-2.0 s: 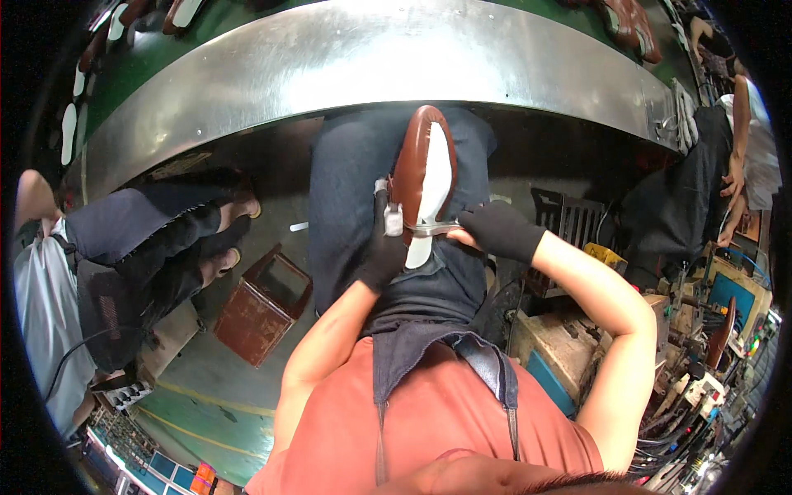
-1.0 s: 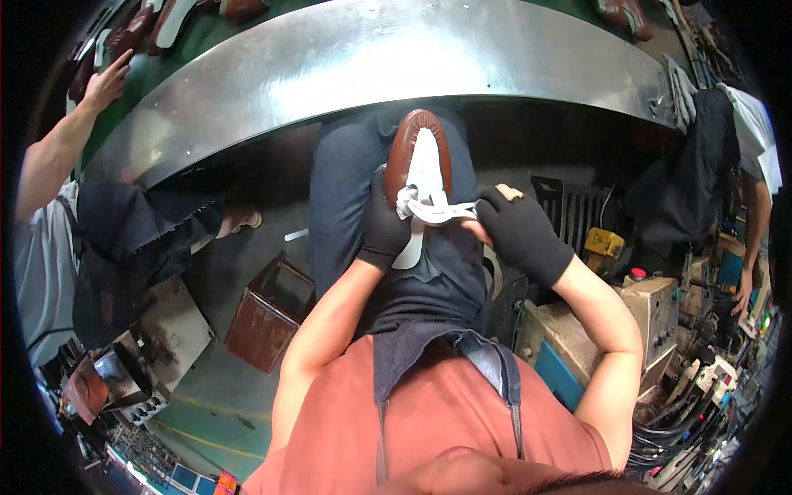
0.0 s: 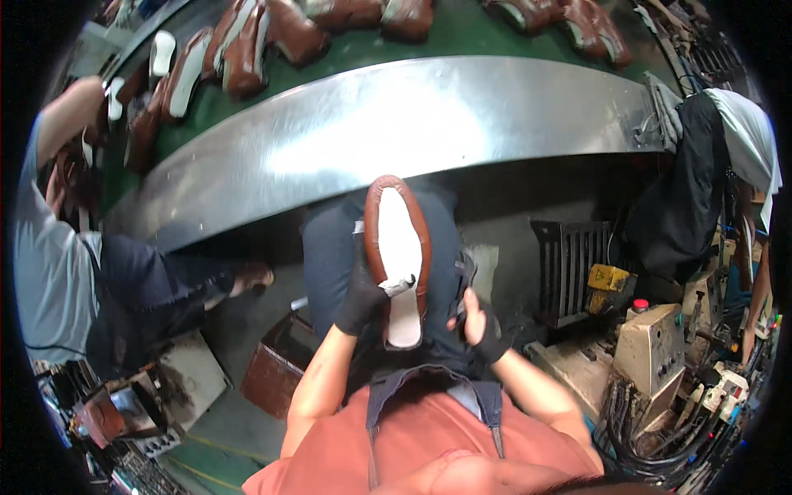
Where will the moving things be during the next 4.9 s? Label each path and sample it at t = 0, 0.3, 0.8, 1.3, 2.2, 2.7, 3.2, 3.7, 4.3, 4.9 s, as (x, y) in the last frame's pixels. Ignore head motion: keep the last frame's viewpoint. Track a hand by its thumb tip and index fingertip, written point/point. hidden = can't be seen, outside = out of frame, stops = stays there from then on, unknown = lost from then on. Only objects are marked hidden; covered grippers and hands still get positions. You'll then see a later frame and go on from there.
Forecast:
metal lasting pliers: (463, 282) (458, 274) (460, 276) (461, 283) (463, 274) (393, 283) (384, 279) (404, 279) (391, 285) (393, 285)
brown leather shoe: (397, 257) (455, 33) outside outside outside outside outside hidden hidden hidden
brown leather shoe: (361, 11) (361, 11) (361, 11) outside (337, 298) (371, 285) (378, 276) (383, 280) (378, 281) (369, 281)
brown leather shoe: (407, 17) (407, 17) outside (434, 0) (434, 0) (434, 0) (434, 0) hidden hidden hidden
left hand: (410, 271)/(376, 218) (460, 31)/(450, 22) (448, 32)/(395, 12) (395, 3)/outside (316, 292)/(296, 263) (324, 233)/(369, 230) (372, 255)/(381, 241) (364, 240)/(383, 230) (341, 235)/(370, 229) (342, 236)/(359, 228)
right hand: (471, 290)/(455, 308) (463, 284)/(448, 303) (465, 285)/(449, 304) (463, 293)/(448, 305) (470, 284)/(451, 303) (408, 303)/(387, 311) (405, 287)/(382, 310) (418, 295)/(408, 316) (404, 288)/(403, 317) (397, 299)/(388, 307)

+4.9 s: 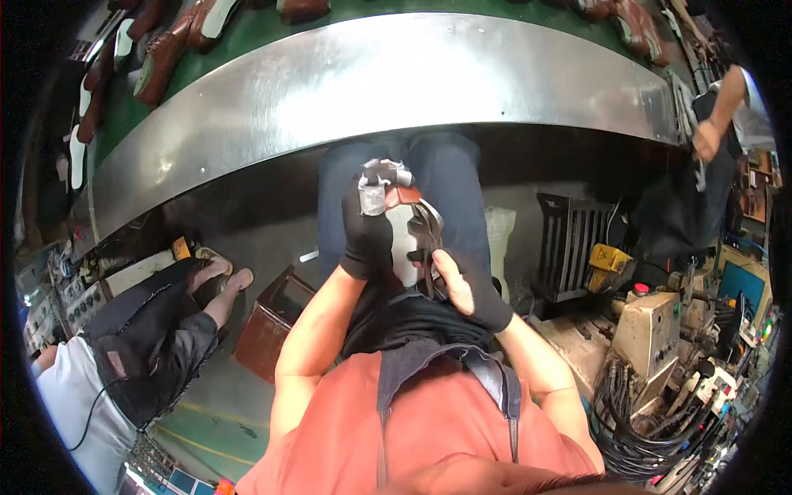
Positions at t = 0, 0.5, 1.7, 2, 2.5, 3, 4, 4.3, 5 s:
metal lasting pliers: (428, 240) (422, 248) (448, 216) (445, 226) (454, 223) (464, 255) (483, 259) (437, 273) (421, 330)
brown leather shoe: (405, 233) (413, 231) (424, 222) (431, 211) (427, 209) (430, 222) (434, 218) (438, 218) (422, 208)
left hand: (382, 180)/(400, 174) (380, 200)/(406, 190) (433, 244)/(394, 208) (438, 246)/(402, 215) (432, 214)/(403, 186) (415, 264)/(410, 249) (427, 249)/(401, 221) (434, 279)/(403, 237) (405, 232)/(408, 213)
right hand: (434, 255)/(418, 263) (417, 267)/(416, 265) (461, 235)/(461, 247) (463, 237)/(488, 232) (476, 241)/(498, 225) (474, 272)/(481, 283) (496, 281)/(502, 290) (452, 281)/(473, 274) (433, 317)/(444, 295)

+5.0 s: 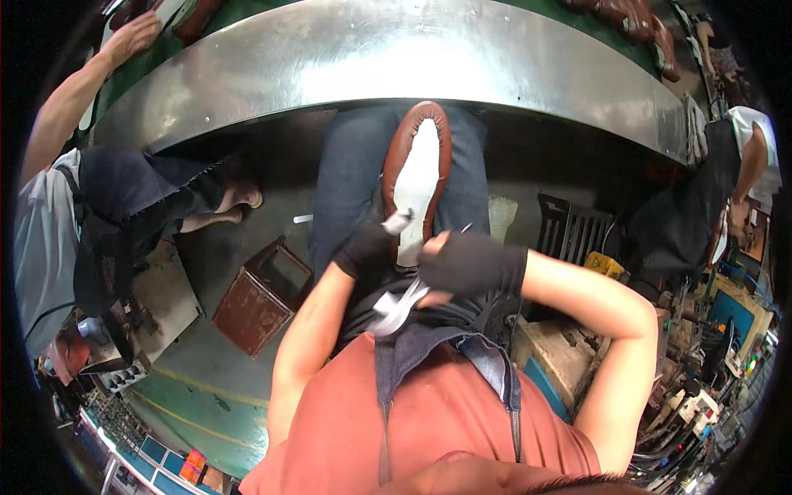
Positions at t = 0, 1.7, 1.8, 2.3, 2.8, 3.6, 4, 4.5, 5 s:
metal lasting pliers: (403, 303) (455, 236) (455, 236) (447, 228) (451, 228) (479, 225) (428, 193) (416, 215) (455, 316)
brown leather shoe: (416, 181) outside outside outside outside outside outside outside hidden
brown leather shoe: hidden outside outside outside outside (384, 206) (412, 194) (401, 191) (408, 268)
left hand: (396, 203)/(401, 186) outside outside outside outside (371, 193)/(365, 154) (385, 121)/(429, 137) (393, 174)/(418, 166) (403, 262)/(415, 229)
right hand: (417, 290)/(431, 269) (463, 250)/(455, 264) (462, 247)/(455, 261) (464, 239)/(456, 254) (469, 241)/(459, 255) (479, 239)/(464, 257) (442, 210)/(407, 218) (414, 239)/(411, 241) (448, 321)/(448, 307)

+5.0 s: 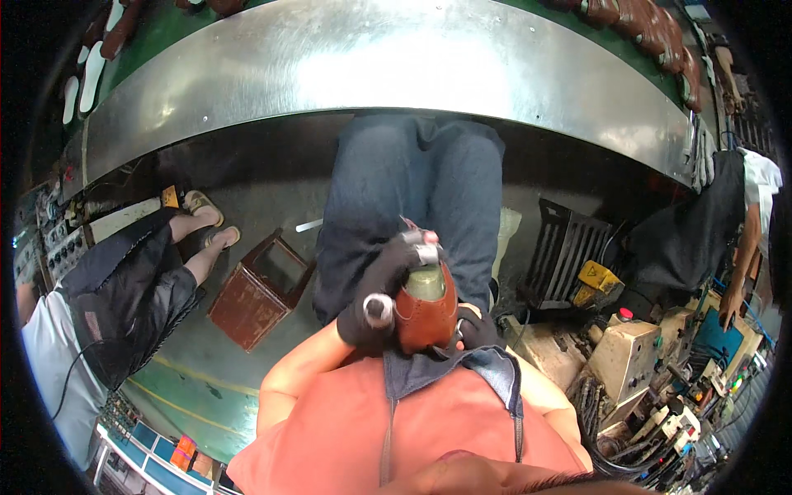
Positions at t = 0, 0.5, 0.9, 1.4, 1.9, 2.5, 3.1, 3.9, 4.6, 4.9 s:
metal lasting pliers: (459, 329) (458, 197) (455, 223) (473, 222) (458, 252) (456, 253) (475, 259) (447, 234) (446, 225) (436, 263)
brown leather shoe: (426, 297) (430, 213) (448, 208) (451, 195) (431, 212) (437, 213) (441, 207) (424, 184) (441, 194) (439, 186)
left hand: (420, 288)/(432, 253) (423, 196)/(412, 178) (440, 242)/(410, 204) (437, 204)/(413, 172) (409, 266)/(394, 235) (432, 278)/(414, 230) (428, 247)/(409, 210) (414, 215)/(397, 185) (406, 191)/(434, 190) (428, 210)/(417, 180)
right hand: (452, 334)/(453, 320) (470, 208)/(453, 229) (473, 238)/(488, 239) (489, 231)/(503, 239) (469, 270)/(474, 274) (469, 267)/(481, 262) (487, 279)/(489, 281) (464, 253)/(482, 244) (463, 244)/(470, 246) (464, 280)/(483, 265)

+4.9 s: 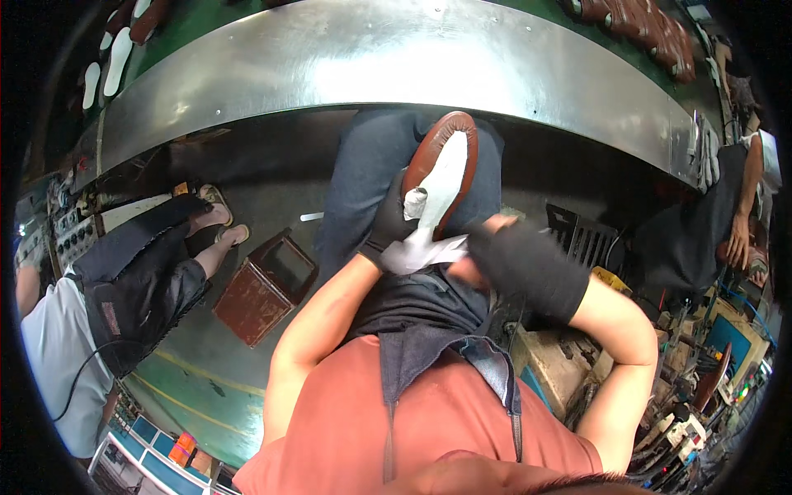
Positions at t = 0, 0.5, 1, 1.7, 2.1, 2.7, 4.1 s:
metal lasting pliers: (433, 252) (445, 237) (473, 252) (468, 250) (461, 254) (469, 243) hidden
brown leather shoe: (439, 179) (435, 192) (534, 26) outside outside outside hidden
brown leather shoe: hidden hidden outside outside outside (365, 86) (410, 304)
left hand: (430, 205)/(420, 176) (438, 244)/(422, 180) (534, 31)/outside outside outside (283, 102)/(267, 65) (376, 282)/(421, 247)
right hand: (461, 270)/(480, 256) (463, 262)/(469, 260) (473, 272)/(469, 254) (475, 264)/(466, 254) (470, 263)/(461, 261) (469, 265)/(458, 270) (432, 336)/(428, 323)

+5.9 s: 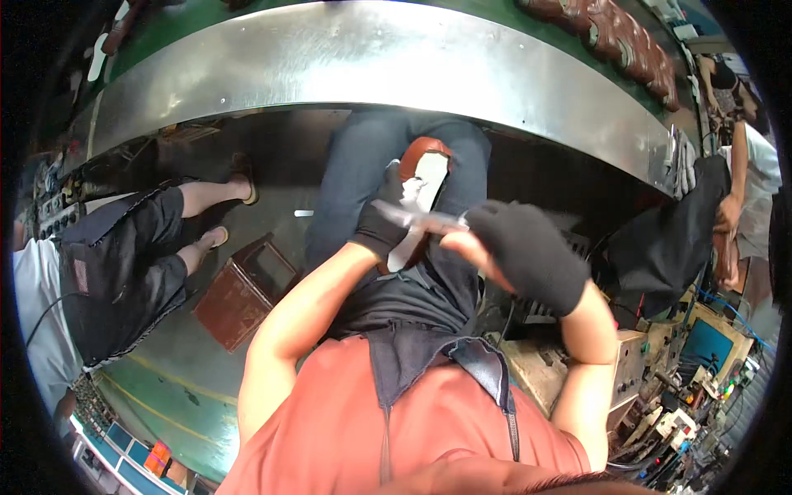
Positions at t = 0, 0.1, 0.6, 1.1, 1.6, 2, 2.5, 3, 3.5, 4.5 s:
metal lasting pliers: (423, 220) (434, 236) (421, 269) (431, 249) (473, 246) (436, 240) (427, 242) (450, 218) (451, 223) (408, 269)
brown leather shoe: (418, 198) (433, 203) (431, 201) (431, 206) (439, 190) (441, 195) (424, 179) (438, 197) (435, 198) (442, 197)
left hand: (423, 206)/(403, 169) (426, 237)/(406, 187) (412, 245)/(399, 224) (416, 272)/(399, 226) (429, 216)/(409, 179) (423, 253)/(403, 212) (410, 212)/(391, 180) (426, 197)/(441, 194) (412, 194)/(417, 181) (448, 212)/(435, 173)
right hand: (459, 246)/(478, 233) (447, 250)/(452, 247) (439, 289)/(450, 285) (440, 261)/(445, 256) (481, 273)/(480, 281) (451, 250)/(473, 254) (442, 265)/(465, 260) (467, 223)/(464, 254) (466, 238)/(486, 237) (432, 288)/(455, 267)

